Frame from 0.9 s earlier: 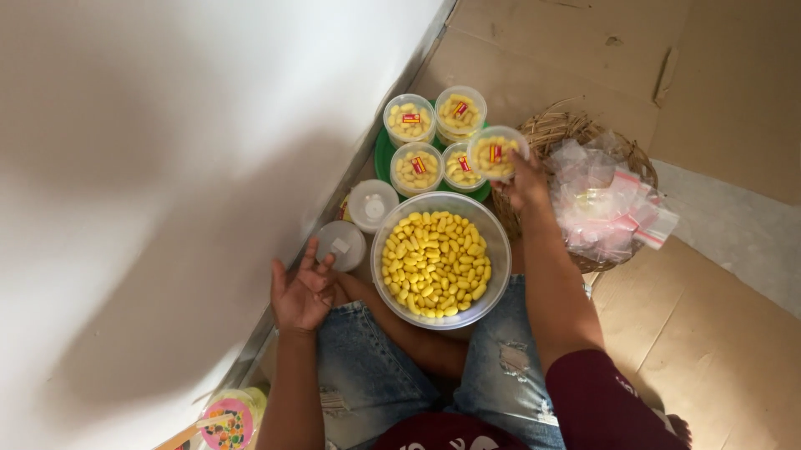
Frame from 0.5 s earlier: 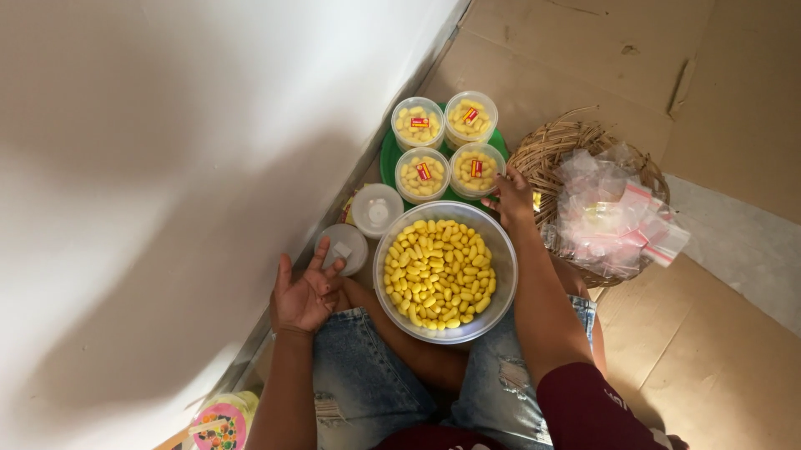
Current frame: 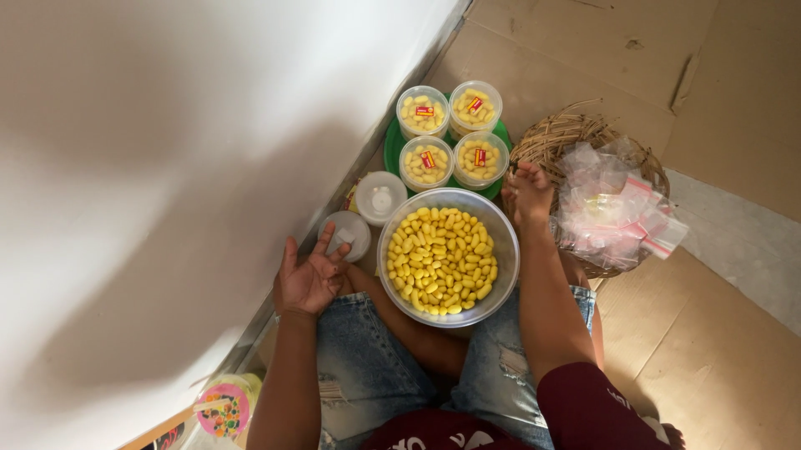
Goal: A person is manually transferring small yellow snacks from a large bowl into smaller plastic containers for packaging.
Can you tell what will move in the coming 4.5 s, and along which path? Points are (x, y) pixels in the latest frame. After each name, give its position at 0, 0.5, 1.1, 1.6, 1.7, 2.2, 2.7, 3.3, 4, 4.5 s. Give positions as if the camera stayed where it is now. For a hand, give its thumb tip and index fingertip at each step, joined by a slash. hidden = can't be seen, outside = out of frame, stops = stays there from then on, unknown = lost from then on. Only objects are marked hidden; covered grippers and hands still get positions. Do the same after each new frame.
clear open plastic tub: (380, 198) (380, 198) (380, 198) (380, 184) (380, 183) (402, 204) (480, 232) (478, 232) (466, 235) (468, 232)
left hand: (284, 238)/(332, 223) (337, 210)/(347, 205) (359, 180)/(355, 173) (357, 171)/(355, 170) (354, 170)/(354, 168) (381, 204)/(371, 191) (430, 204)/(438, 190) (415, 224)/(409, 229) (451, 231)/(453, 210) (417, 211)/(418, 186)
right hand: (514, 175)/(523, 164) (558, 198)/(561, 195) (537, 211)/(537, 207) (534, 213)/(534, 208) (535, 214)/(532, 209) (564, 207)/(573, 198) (499, 229)/(494, 199) (504, 225)/(493, 196) (498, 216)/(482, 201) (500, 219)/(482, 201)

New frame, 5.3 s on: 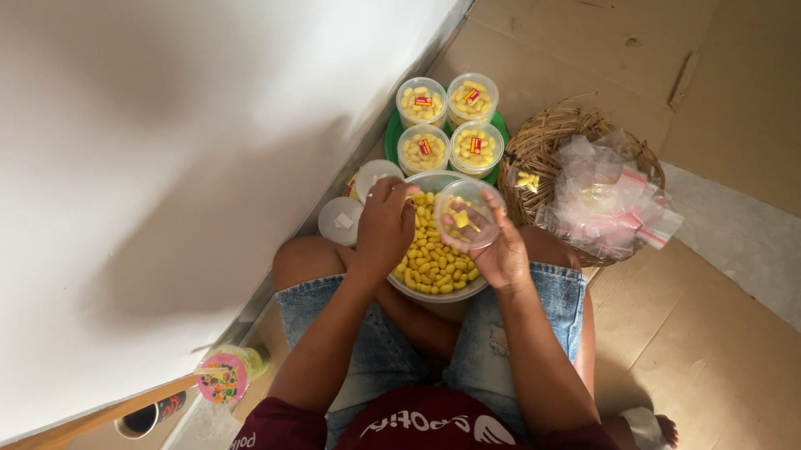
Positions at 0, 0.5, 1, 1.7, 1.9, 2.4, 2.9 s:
left hand: (410, 201)/(420, 191) (413, 232)/(415, 218) (414, 234)/(410, 225) (412, 234)/(410, 231) stops

